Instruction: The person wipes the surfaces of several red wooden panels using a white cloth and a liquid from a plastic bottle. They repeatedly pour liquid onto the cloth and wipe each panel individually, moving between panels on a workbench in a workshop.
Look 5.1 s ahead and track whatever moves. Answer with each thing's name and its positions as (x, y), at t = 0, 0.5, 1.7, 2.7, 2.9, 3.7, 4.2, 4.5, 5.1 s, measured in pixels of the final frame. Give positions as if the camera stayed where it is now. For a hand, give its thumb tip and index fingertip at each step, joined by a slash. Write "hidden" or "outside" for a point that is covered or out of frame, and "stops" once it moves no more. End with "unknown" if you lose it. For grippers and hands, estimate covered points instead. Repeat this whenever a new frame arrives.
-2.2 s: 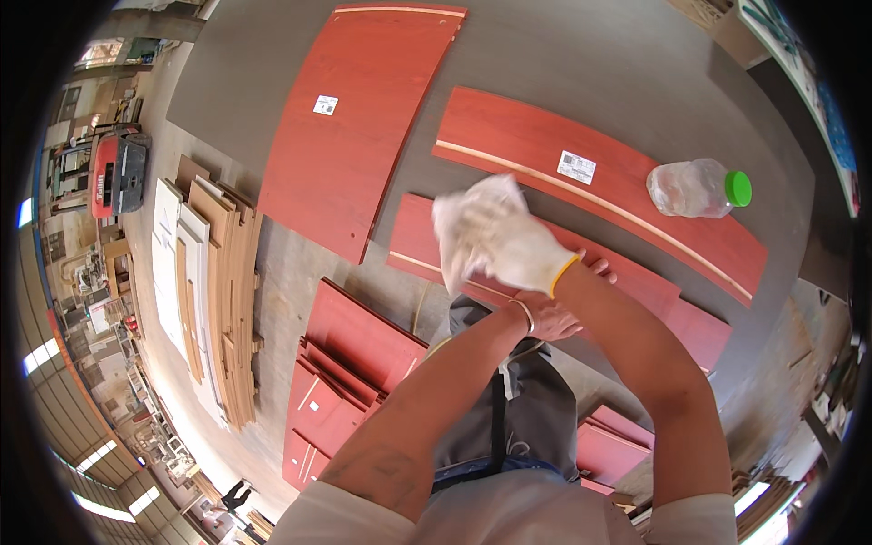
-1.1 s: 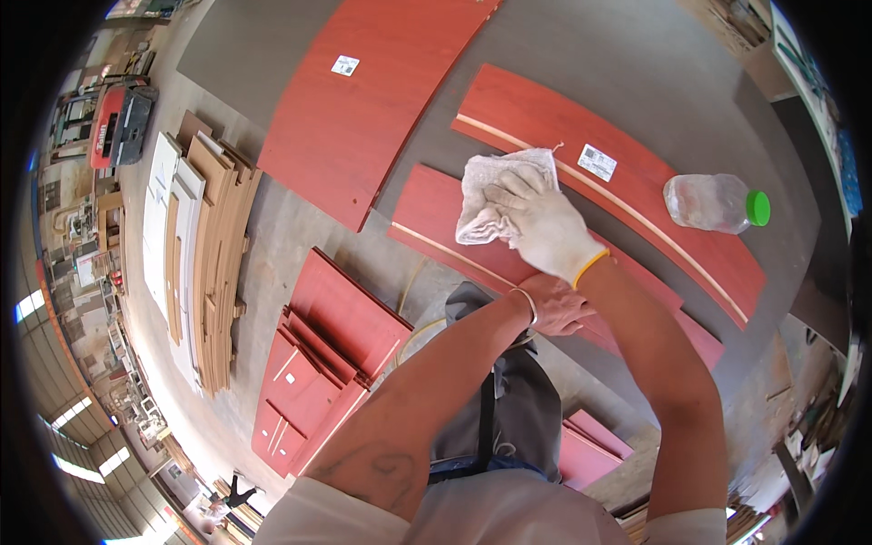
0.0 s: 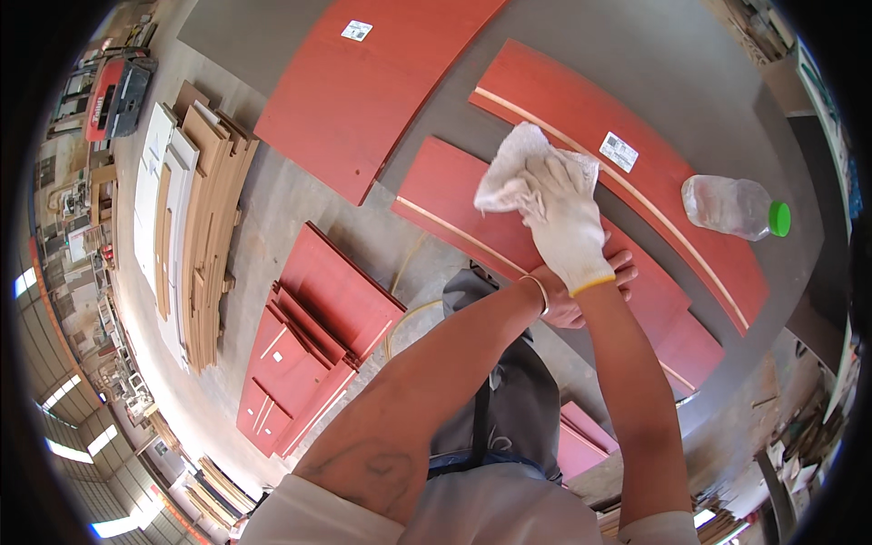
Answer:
white cloth: (529, 170) (500, 171) (669, 279) (656, 332) (635, 346) (682, 286) (517, 270) (493, 263) (474, 259)
left hand: (590, 308)/(620, 280) (596, 315)/(620, 287) (584, 314)/(616, 287) (592, 311)/(624, 270) (582, 294)/(614, 257) (577, 256)/(610, 214) (576, 257)/(590, 210) (578, 257)/(590, 210) (579, 254)/(597, 208)
right hand: (524, 205)/(523, 174) (497, 215)/(484, 184) (657, 303)/(673, 268) (637, 349)/(658, 334) (610, 368)/(634, 350) (658, 309)/(675, 290) (505, 301)/(504, 267) (482, 291)/(475, 256) (471, 281)/(470, 242)

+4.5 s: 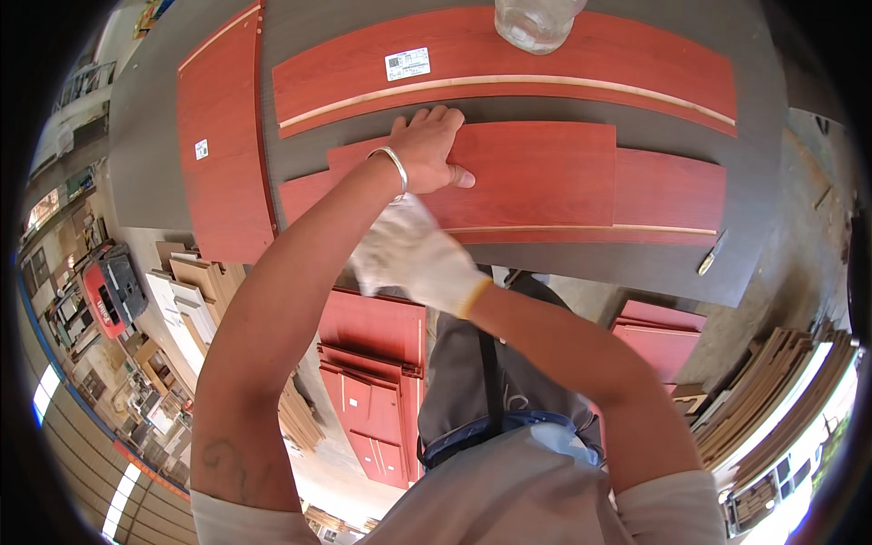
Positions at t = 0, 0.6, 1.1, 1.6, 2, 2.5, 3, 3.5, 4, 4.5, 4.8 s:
white cloth: (388, 243) (375, 250) (583, 224) (599, 197) (576, 213) (587, 213) (578, 121) (589, 214) (582, 175) (564, 306) (648, 290)
short narrow red panel: (477, 183) (473, 182) (472, 182) (486, 182) (469, 196) (469, 206) (471, 200) (471, 200) (473, 200) (483, 201) (479, 207)
left hand: (464, 181)/(449, 131) (466, 178)/(455, 123) (461, 180)/(451, 123) (463, 191)/(466, 130) (510, 200)/(505, 142) (508, 207)/(500, 150) (513, 205)/(505, 149) (510, 202)/(504, 145) (509, 199)/(506, 141) (519, 194)/(515, 140) (521, 205)/(519, 154)
right hand: (395, 272)/(367, 249) (386, 269)/(361, 239) (554, 265)/(561, 233) (558, 235)/(587, 201) (545, 252)/(574, 216) (559, 241)/(580, 210) (552, 163)/(571, 133) (562, 241)/(588, 209) (555, 216)/(573, 180) (569, 327)/(569, 297) (654, 321)/(671, 285)

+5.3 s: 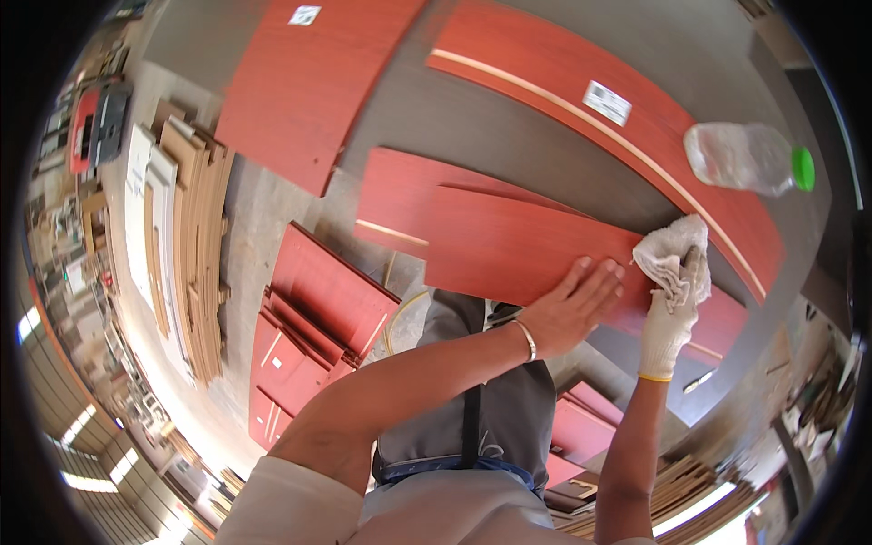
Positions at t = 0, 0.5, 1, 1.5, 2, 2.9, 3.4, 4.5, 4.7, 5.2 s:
white cloth: (672, 256) (518, 212) (487, 288) (666, 359) (613, 346) (422, 387) (439, 401) (291, 337) stops
short narrow red panel: (538, 255) (555, 260) (546, 251) (551, 274) (474, 413) (313, 388) (291, 397) (284, 413) stops
small rectangular red panel: (283, 362) (283, 362) (283, 362) (283, 362) (283, 362) (283, 362) (283, 362) (270, 387) (271, 389) (268, 400)
left hand: (594, 322)/(616, 285) (597, 305)/(625, 281) (591, 300)/(614, 269) (557, 257)/(584, 217) (493, 319)/(493, 296) (339, 376)/(340, 375) (306, 351)/(298, 352) (286, 381)/(284, 388) (286, 385)/(284, 392) (284, 400)/(283, 404)
right hand: (661, 296)/(677, 261) (525, 240)/(527, 227) (544, 305)/(529, 281) (685, 380)/(676, 344) (628, 353)/(620, 330) (415, 396)/(422, 367) (429, 394)/(435, 377) (276, 329)/(280, 329) (276, 324)/(282, 325) (280, 322)/(285, 326)

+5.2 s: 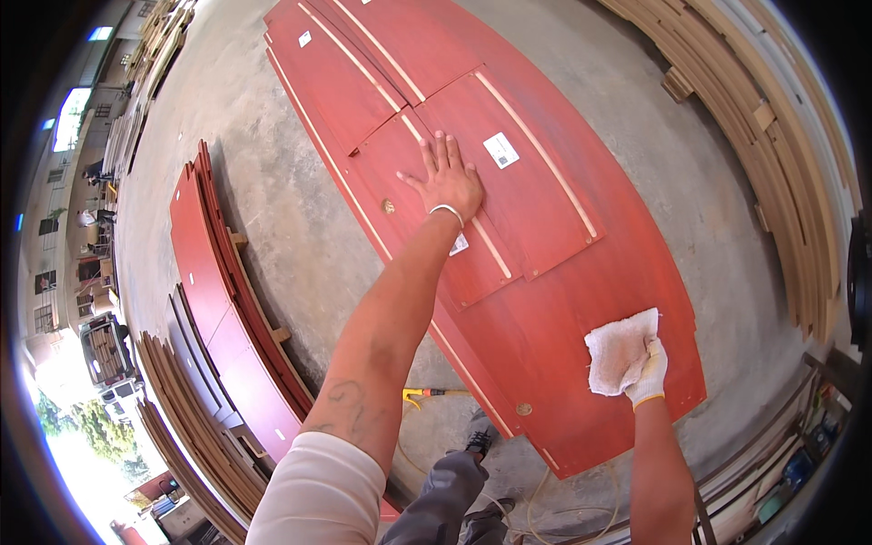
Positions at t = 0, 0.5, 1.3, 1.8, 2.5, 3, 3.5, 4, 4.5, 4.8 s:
white cloth: (620, 352) (623, 357) (619, 364) (615, 355) (607, 335) (503, 495) outside outside outside outside
short narrow red panel: (429, 204) (410, 180) (384, 149) (385, 133) (378, 139) (393, 145) stops
small rectangular red panel: (507, 166) (486, 138) (455, 101) stops
right hand: (651, 335)/(636, 324) (654, 344)/(638, 332) (647, 351)/(637, 338) (645, 344)/(637, 333) (642, 320)/(629, 312) (523, 501)/(524, 491) outside outside outside outside

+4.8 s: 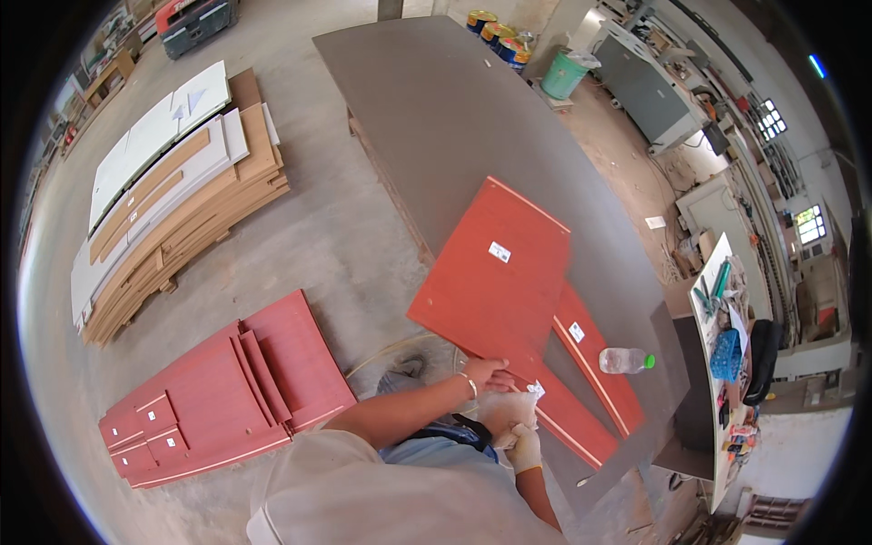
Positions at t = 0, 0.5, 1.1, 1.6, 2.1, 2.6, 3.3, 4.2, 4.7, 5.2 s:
white cloth: (507, 416) (524, 501) (518, 481) (525, 489) (554, 475) (580, 458) (578, 329) (577, 377) (542, 278) (585, 406)
wide red panel: (493, 272) (502, 322) (501, 325) (538, 367) stops
clear bottle with green cap: (625, 361) (625, 361) (625, 361) (625, 361) (625, 361) (627, 357) (573, 259) (487, 238) stops
left hand: (507, 359)/(508, 362) (509, 408)/(512, 411) (444, 371)/(434, 369) (473, 401)/(468, 407) (552, 362)/(567, 331) (606, 370)/(611, 354) (561, 267)/(565, 265) (446, 276)/(433, 256) (512, 388)/(517, 366) (511, 370)/(523, 346)
right hand: (514, 429)/(515, 419) (528, 505)/(531, 500) (522, 489)/(523, 480) (526, 495)/(530, 488) (559, 486)/(560, 476) (583, 474)/(586, 465) (596, 336)/(582, 326) (591, 388)/(586, 376) (533, 285)/(538, 273) (573, 407)/(582, 404)

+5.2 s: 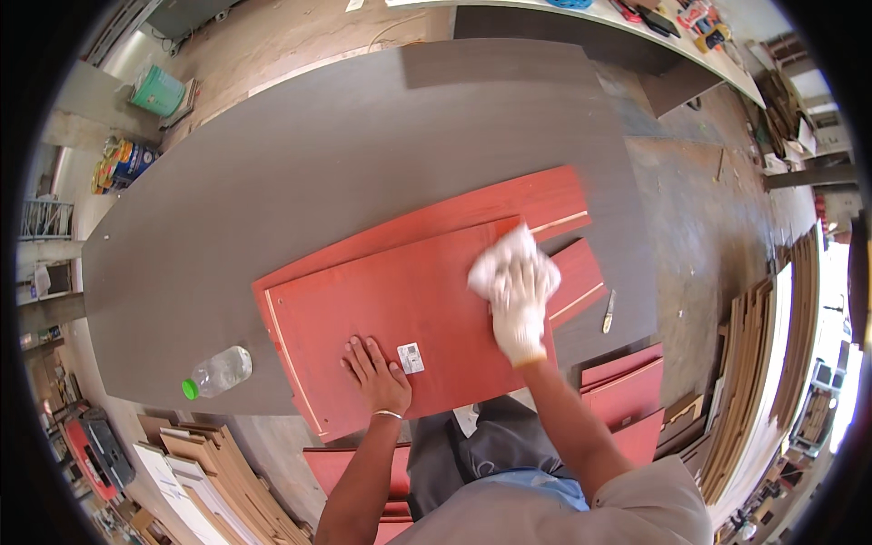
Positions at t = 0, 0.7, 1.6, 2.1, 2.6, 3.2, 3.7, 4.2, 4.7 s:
white cloth: (511, 264) (528, 264) (487, 372) (517, 370) (355, 421) (363, 422) (531, 250) (289, 270) (269, 283)
wide red panel: (406, 327) (406, 327) (421, 316) (415, 317) (410, 319) (416, 315) (406, 319) stops
left hand: (392, 364)/(366, 338) (385, 362)/(361, 336) (376, 348)/(354, 324) (370, 358)/(363, 317) (383, 362)/(378, 317) (382, 360)/(378, 321) (399, 354)/(384, 324) (409, 356)/(390, 328) (416, 349)/(396, 320)
right hand: (498, 291)/(507, 265) (509, 293)/(520, 267) (478, 396)/(481, 374) (496, 392)/(506, 375) (364, 437)/(350, 420) (367, 441)/(353, 427) (525, 282)/(526, 248) (299, 294)/(285, 266) (288, 325)/(288, 319)

